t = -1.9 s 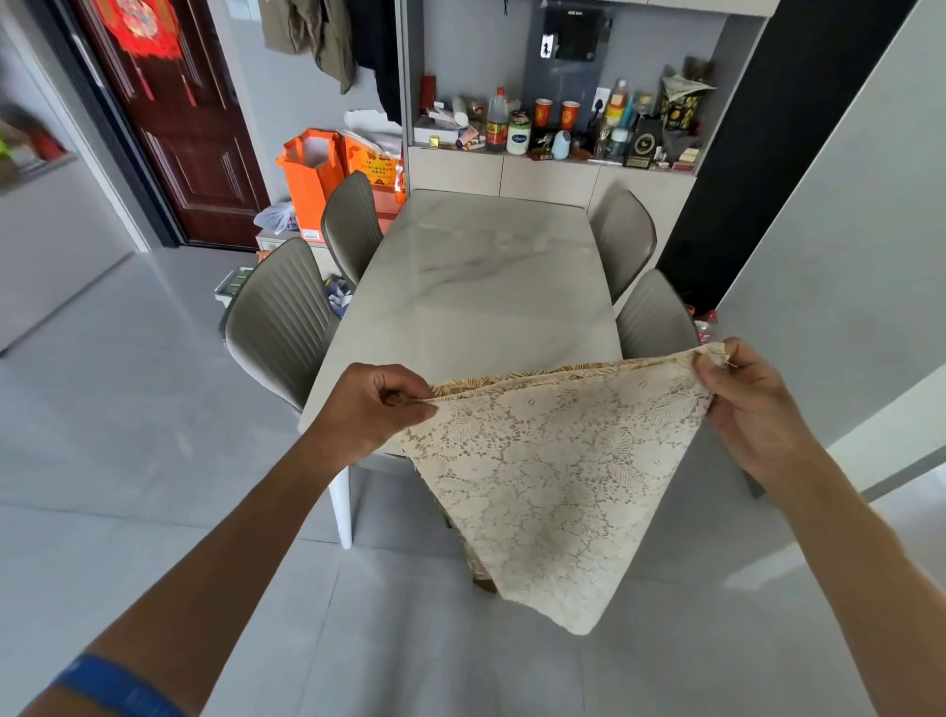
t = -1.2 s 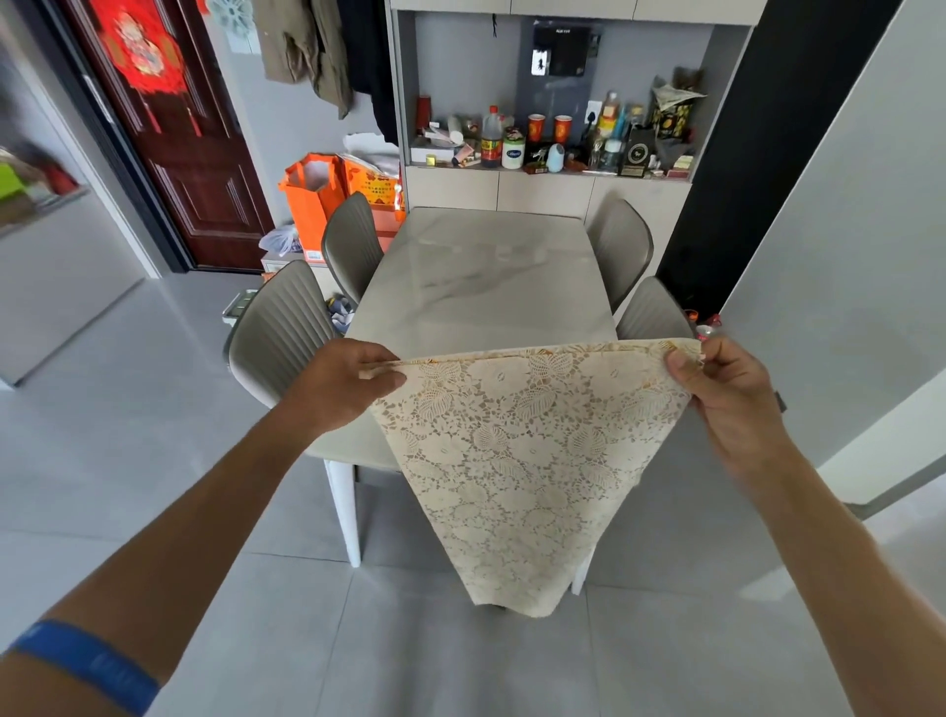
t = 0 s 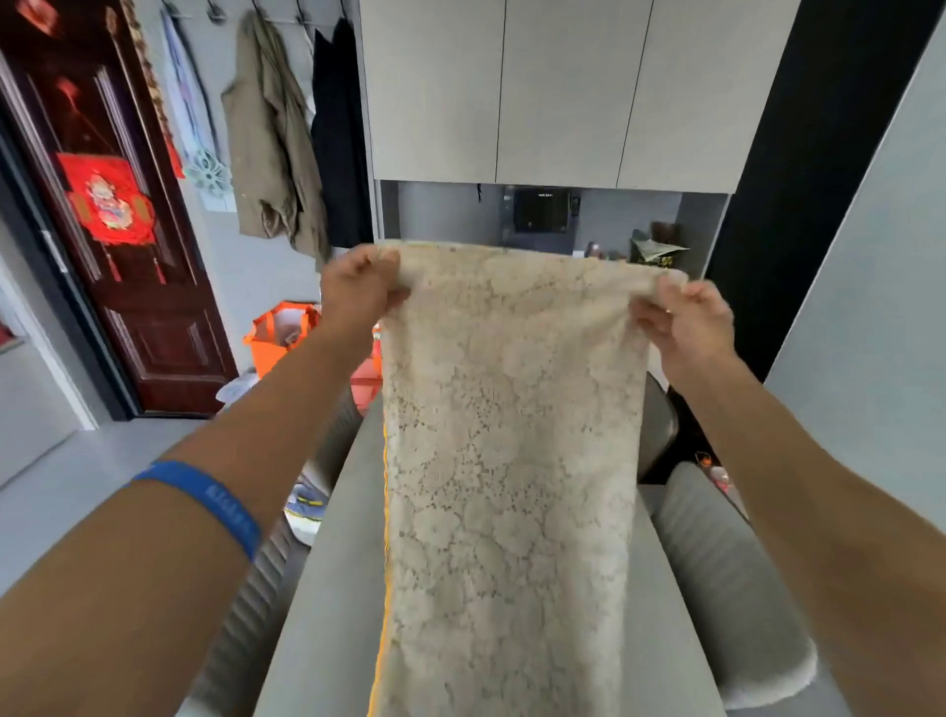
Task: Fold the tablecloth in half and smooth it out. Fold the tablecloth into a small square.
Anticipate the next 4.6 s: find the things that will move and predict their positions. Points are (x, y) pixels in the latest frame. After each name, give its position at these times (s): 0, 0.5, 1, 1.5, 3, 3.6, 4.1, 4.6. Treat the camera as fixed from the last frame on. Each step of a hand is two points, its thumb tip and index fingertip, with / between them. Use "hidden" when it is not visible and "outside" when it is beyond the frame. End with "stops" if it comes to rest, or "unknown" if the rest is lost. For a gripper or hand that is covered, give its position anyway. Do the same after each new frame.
cream lace tablecloth: (510, 488) (526, 408) (493, 603) (497, 646) (493, 633) (492, 637) (490, 645) (490, 645)
left hand: (397, 237)/(404, 245) (385, 391)/(392, 390) outside (408, 713)/(428, 696) (434, 498)/(429, 500) (426, 498)/(422, 496) (472, 569)/(466, 544) outside
right hand: (659, 264)/(671, 278) (651, 381)/(667, 388) outside outside (516, 539)/(533, 508) (508, 533)/(513, 505) (514, 590)/(522, 563) outside

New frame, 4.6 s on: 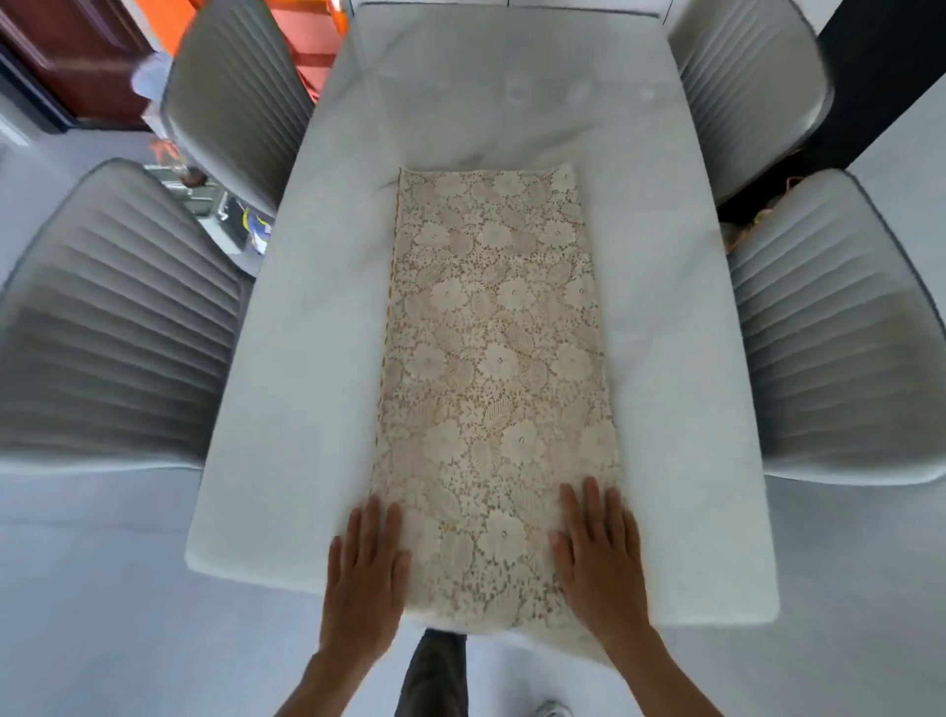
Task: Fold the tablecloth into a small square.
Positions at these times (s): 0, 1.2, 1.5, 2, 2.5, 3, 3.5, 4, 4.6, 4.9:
cream lace tablecloth: (495, 392) (493, 420) (495, 370) (499, 374) (497, 365) stops
left hand: (402, 554)/(392, 514) (371, 690)/(362, 627) (336, 580)/(372, 565) (396, 434)/(392, 444) (388, 444)/(383, 474) (376, 480)/(377, 497) (455, 466)/(440, 421) (443, 513)/(429, 462) (436, 569)/(431, 515) (415, 557)/(423, 510)
right hand: (563, 542)/(575, 497) (660, 654)/(654, 634) (653, 569)/(644, 553) (617, 436)/(617, 438) (614, 411)/(609, 423) (613, 474)/(618, 449) (551, 441)/(565, 402) (590, 496)/(611, 459) (592, 542)/(592, 475) (579, 475)/(589, 444)

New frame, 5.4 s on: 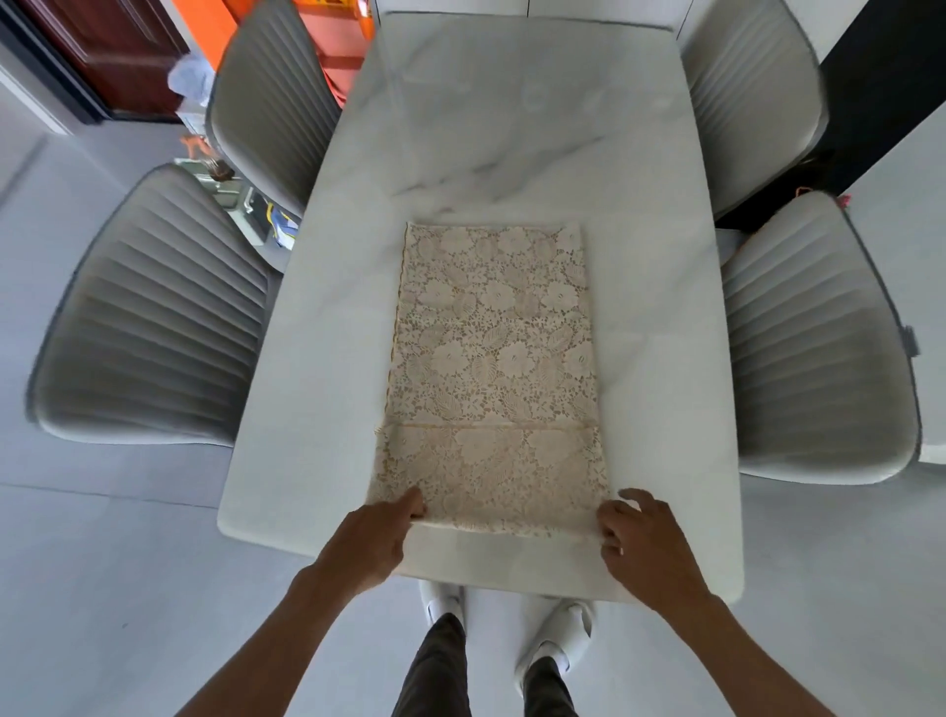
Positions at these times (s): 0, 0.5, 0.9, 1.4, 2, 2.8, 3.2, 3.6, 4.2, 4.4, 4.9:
cream lace tablecloth: (492, 380) (495, 392) (494, 392) (495, 402) (493, 402) (500, 420) (499, 395) (499, 394) (552, 392) (595, 291) (538, 398)
left hand: (406, 527)/(414, 520) (416, 375)/(411, 370) (399, 462)/(389, 452) (374, 473)/(380, 483) (414, 529)/(426, 473) (419, 397)/(416, 409) (449, 437)/(469, 395) (473, 482)/(473, 418) (538, 291)/(555, 288) (550, 208)/(581, 188) (483, 518)/(496, 484)
right hand: (618, 562)/(615, 556) (600, 397)/(599, 398) (590, 451)/(589, 447) (596, 475)/(606, 485) (592, 520)/(580, 471) (610, 421)/(617, 435) (596, 419)/(620, 407) (582, 415)/(588, 414) (621, 329)/(607, 306) (677, 227)/(678, 210) (606, 526)/(577, 506)

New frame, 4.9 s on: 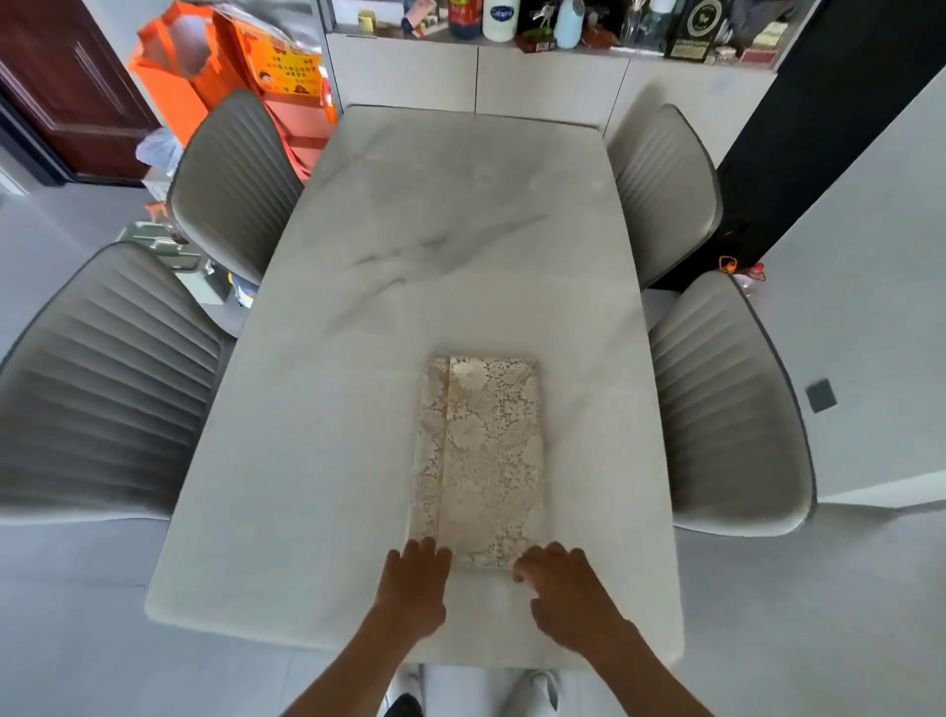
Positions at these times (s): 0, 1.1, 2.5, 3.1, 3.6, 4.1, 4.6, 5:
cream lace tablecloth: (479, 461) (481, 475) (481, 505) (479, 504) (476, 501) (476, 501) (485, 519) (487, 505)
left hand: (425, 586)/(439, 549) (427, 571)/(440, 528) (439, 541)/(428, 573) (423, 546)/(433, 509) (442, 542)/(443, 495) (397, 585)/(454, 517) (422, 573)/(437, 542) (425, 517)/(429, 521)
right hand: (544, 588)/(517, 568) (542, 552)/(528, 520) (537, 535)/(543, 561) (533, 536)/(535, 514) (493, 566)/(500, 513) (536, 577)/(525, 533) (543, 543)/(537, 535) (534, 507)/(544, 500)

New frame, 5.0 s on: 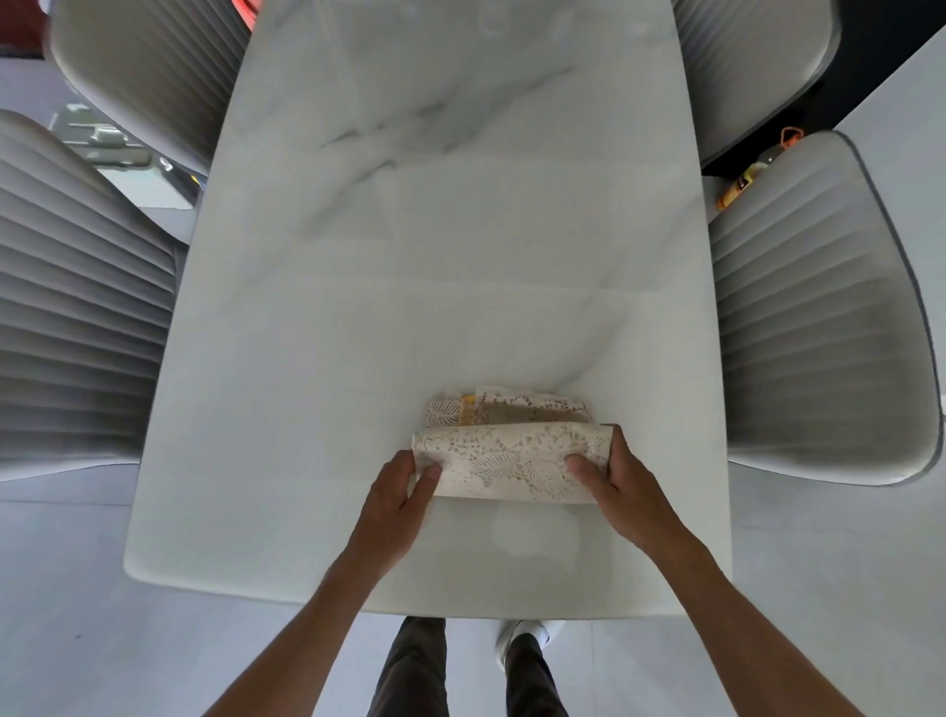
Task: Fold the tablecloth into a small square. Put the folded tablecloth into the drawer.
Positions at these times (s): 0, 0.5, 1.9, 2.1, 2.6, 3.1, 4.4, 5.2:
cream lace tablecloth: (510, 451) (506, 439) (483, 455) (479, 451) (456, 453) (373, 394) hidden hidden
left hand: (435, 467)/(441, 472) (440, 428)/(432, 419) (486, 468)/(412, 413) (480, 461)/(430, 442) (458, 448)/(461, 393) (258, 394)/(191, 329) unknown
right hand: (570, 456)/(581, 445) (569, 421)/(583, 390) (492, 414)/(498, 410) (501, 407)/(504, 407) (466, 399)/(448, 302) (412, 314)/(433, 305) unknown

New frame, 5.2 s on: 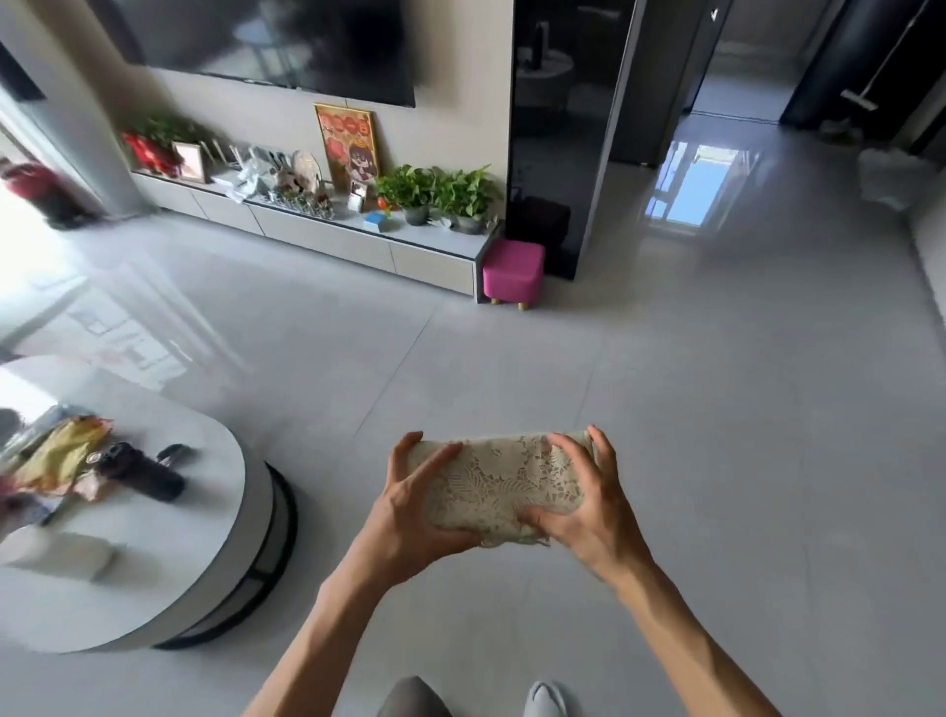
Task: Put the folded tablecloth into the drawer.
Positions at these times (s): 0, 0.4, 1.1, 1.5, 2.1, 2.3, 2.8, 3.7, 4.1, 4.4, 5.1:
cream lace tablecloth: (500, 486) (397, 318) (369, 186) (349, 165) (385, 247) (399, 270) (390, 279) (401, 243) (401, 248) (409, 262) (425, 283)
light grey cabinet drawer: (433, 269) (433, 269) (433, 269) (433, 269) (433, 269) (433, 269) (436, 269) (413, 296) stops
left hand: (478, 543)/(459, 446) (379, 349)/(371, 296) (356, 188)/(351, 170) (334, 162)/(333, 148) (374, 239)/(379, 243) (388, 265)/(390, 262) (380, 275)/(383, 275) (387, 241)/(393, 238) (388, 244)/(395, 243) (393, 242)/(403, 252) (406, 270)/(411, 266)
right hand: (517, 513)/(545, 436) (406, 330)/(431, 288) (378, 191)/(397, 172) (353, 171)/(373, 158) (390, 253)/(409, 244) (407, 277)/(417, 272) (448, 281)/(443, 284) (426, 266)/(429, 265) (430, 278)/(433, 274) (423, 254)/(423, 260) (441, 281)/(447, 276)

